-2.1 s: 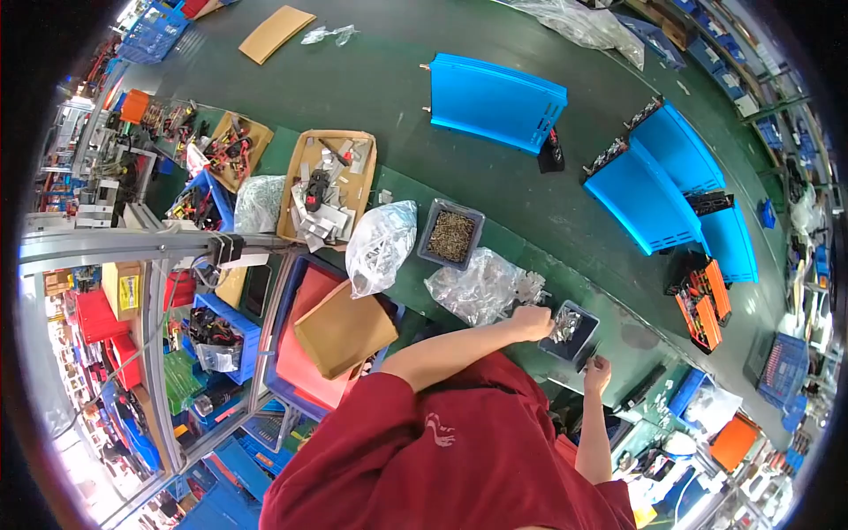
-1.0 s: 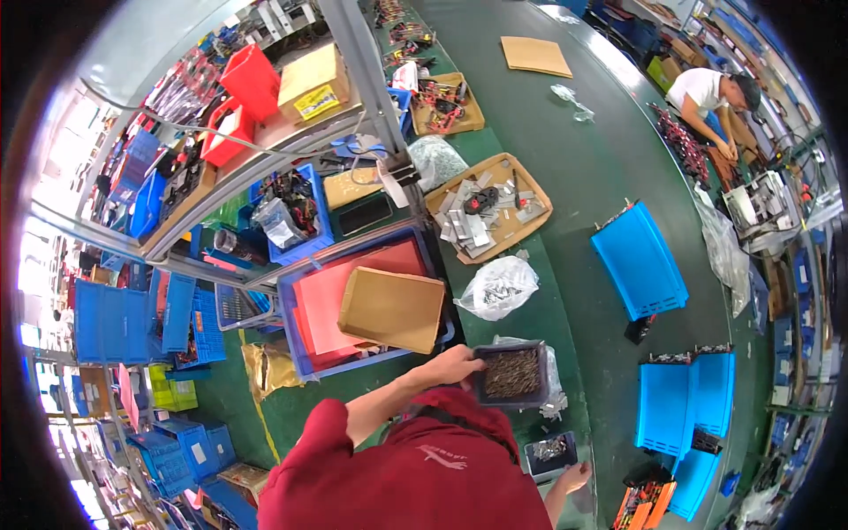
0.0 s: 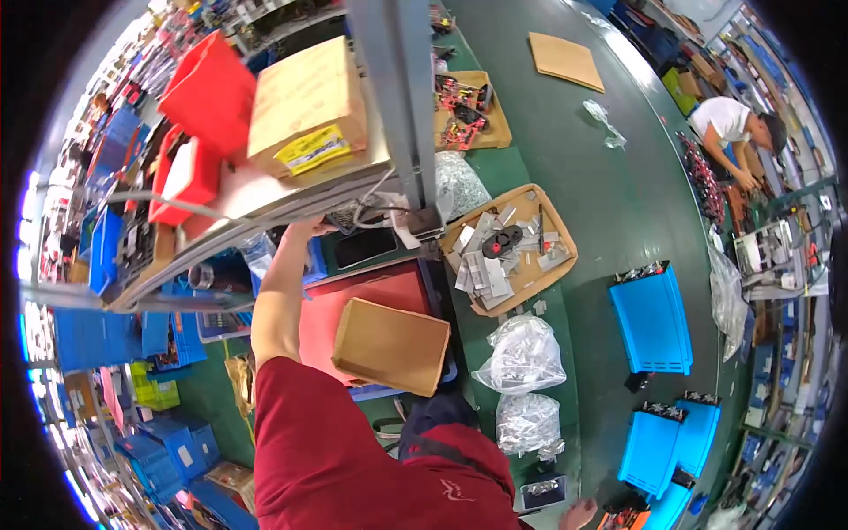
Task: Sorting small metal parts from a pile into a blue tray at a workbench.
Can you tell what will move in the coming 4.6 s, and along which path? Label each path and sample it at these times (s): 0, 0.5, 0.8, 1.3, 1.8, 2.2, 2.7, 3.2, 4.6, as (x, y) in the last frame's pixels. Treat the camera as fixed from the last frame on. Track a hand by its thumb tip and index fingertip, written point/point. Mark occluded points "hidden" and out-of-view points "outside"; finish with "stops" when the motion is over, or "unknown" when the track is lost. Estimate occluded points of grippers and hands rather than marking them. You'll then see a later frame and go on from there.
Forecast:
metal tweezers: hidden hidden (532, 511) (534, 509) (529, 513) (529, 513) (529, 513) (529, 513) (540, 526)
left hand: (327, 206)/(329, 216) (295, 217)/(291, 212) (298, 206)/(291, 200) (488, 406)/(493, 393) (486, 472)/(484, 460) (467, 468)/(473, 463) (473, 471)/(476, 470) (499, 463)/(496, 459) (577, 479)/(570, 475)
right hand: (579, 501)/(585, 501) (544, 506)/(552, 500) (535, 510)/(541, 506) (511, 501)/(513, 499) (530, 512)/(528, 513) (531, 513)/(533, 516) (538, 521)/(539, 522) (542, 514)/(543, 515) (536, 522)/(540, 523)

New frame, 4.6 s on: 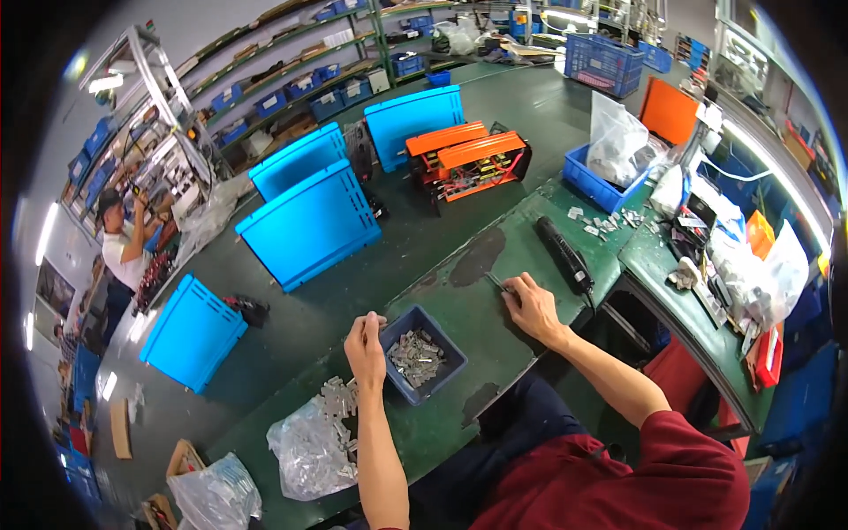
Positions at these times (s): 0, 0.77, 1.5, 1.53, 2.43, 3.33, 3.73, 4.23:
handful of small metal parts: hidden hidden (418, 355) (418, 355) (424, 344) (425, 334) (416, 333) (412, 369)
left hand: (364, 315)/(376, 324) (370, 310)/(379, 319) (368, 310)/(381, 316) (367, 310)/(380, 316) (374, 311)/(379, 317) (384, 314)/(379, 311) (383, 314)/(379, 312) (358, 311)/(358, 310)
right hand: (503, 297)/(502, 288) (507, 289)/(507, 283) (419, 367)/(406, 352) (417, 361)/(409, 349) (428, 348)/(406, 330) (421, 329)/(415, 327) (421, 340)/(411, 321) (414, 369)/(398, 357)

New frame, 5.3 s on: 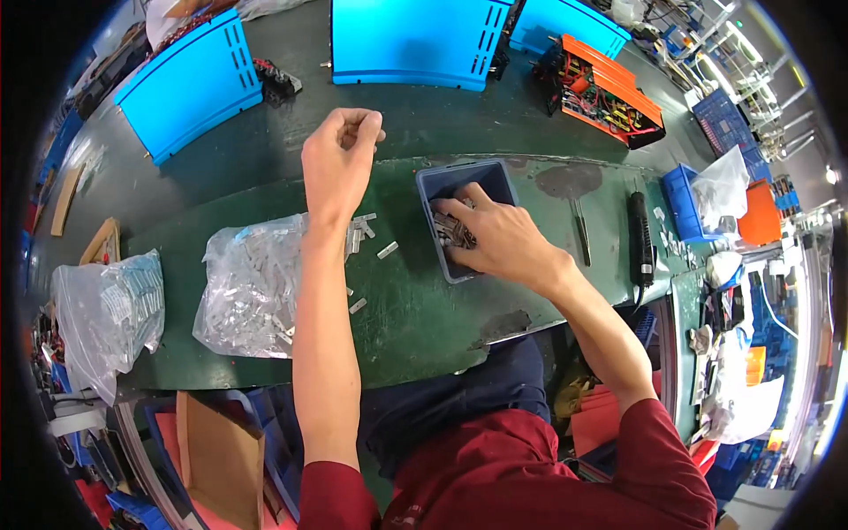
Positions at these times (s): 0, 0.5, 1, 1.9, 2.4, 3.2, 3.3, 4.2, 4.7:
small blue tray of metal parts: (466, 219) (466, 219) (466, 219) (509, 208) (503, 203) (504, 197) stops
handful of small metal parts: (454, 231) (472, 190) (474, 207) hidden hidden hidden hidden hidden hidden
left hand: (372, 117)/(371, 124) (378, 126)/(377, 132) (376, 150)/(367, 154) (360, 256)/(358, 245) (331, 255)/(332, 245) (338, 223)/(332, 207) (333, 227)/(328, 212) (292, 245)/(286, 230) (287, 245)/(283, 230)
right hand: (455, 248)/(447, 206) (465, 196)/(456, 194) (483, 206)/(467, 191) (472, 260)/(478, 248) (461, 253)/(473, 244) (472, 254)/(483, 243) (471, 256)/(482, 244) (475, 252)/(482, 241) (418, 285)/(400, 276)

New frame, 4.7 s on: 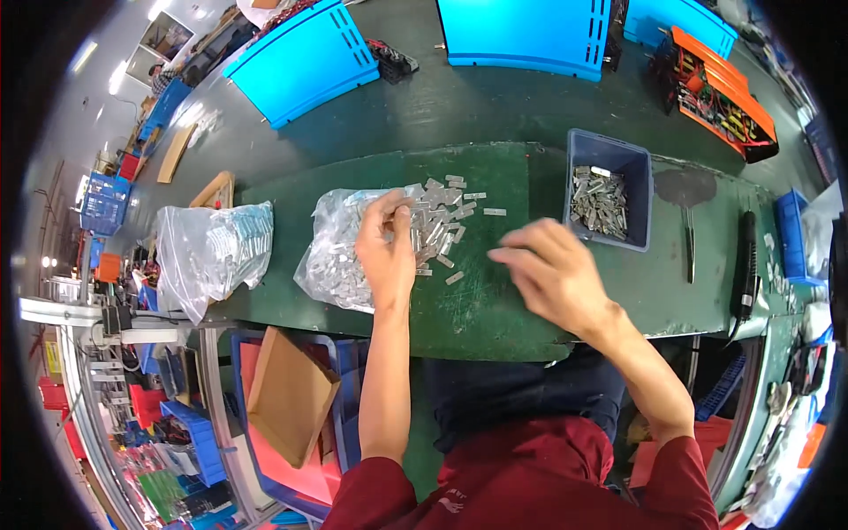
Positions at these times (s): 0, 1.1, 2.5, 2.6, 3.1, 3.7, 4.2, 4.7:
pile of small silvery pieces: (439, 220) (439, 220) (430, 234) (430, 234) (432, 230) (427, 234) (431, 234) (442, 219)
right hand: (517, 266)/(499, 254) (490, 194)/(492, 187) (441, 237)/(432, 228) (441, 239)/(436, 230) (440, 228)/(442, 223) (434, 235)/(434, 224) (446, 218)/(434, 207) (426, 276)/(431, 261)

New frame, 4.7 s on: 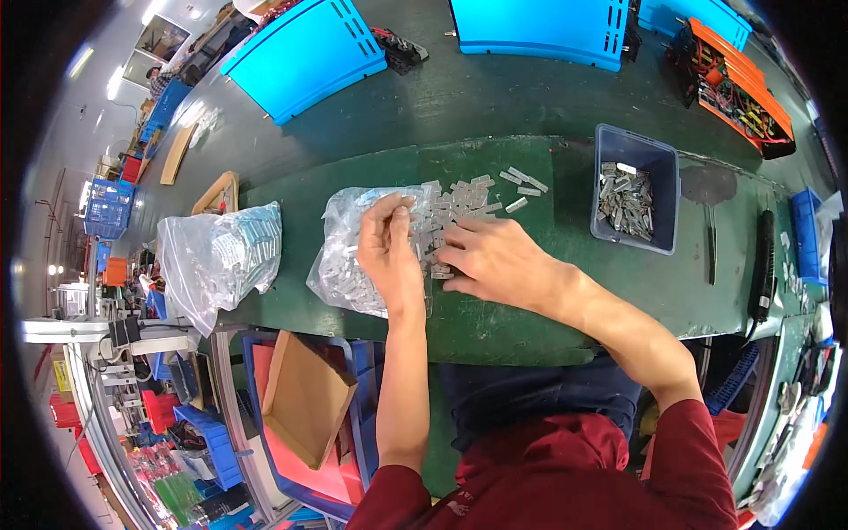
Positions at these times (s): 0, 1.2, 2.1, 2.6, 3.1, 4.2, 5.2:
pile of small silvery pieces: (461, 219) (464, 220) (457, 222) (453, 226) (445, 237) (440, 247) (463, 228)
left hand: (395, 212)/(395, 200) (401, 191)/(401, 176) (414, 171)/(415, 162) (403, 172)/(402, 166) (398, 159)/(394, 157) (346, 153)/(355, 153) (368, 149)/(373, 151)
right hand: (446, 280)/(451, 264) (529, 172)/(536, 168) (482, 209)/(476, 193) (471, 216)/(453, 192) (459, 230)/(423, 199) (462, 235)/(442, 225) (603, 198)/(586, 178)

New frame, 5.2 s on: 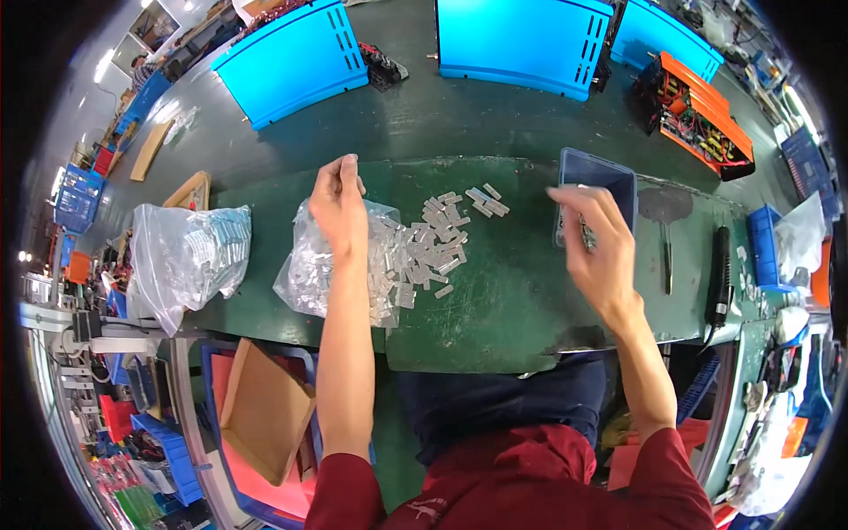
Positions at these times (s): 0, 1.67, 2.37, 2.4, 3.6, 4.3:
small blue tray of metal parts: (598, 200) (599, 225) (601, 213) stops
left hand: (347, 159)/(350, 161) (562, 190)/(548, 185) (569, 193)/(555, 181) (569, 193)/(554, 181) (537, 161)/(539, 161) (463, 110)/(485, 115)
right hand: (566, 212)/(551, 194) (607, 202)/(593, 205) (618, 217)/(606, 197) (617, 216)/(608, 196) (606, 208)/(606, 185) (602, 209)/(596, 196)

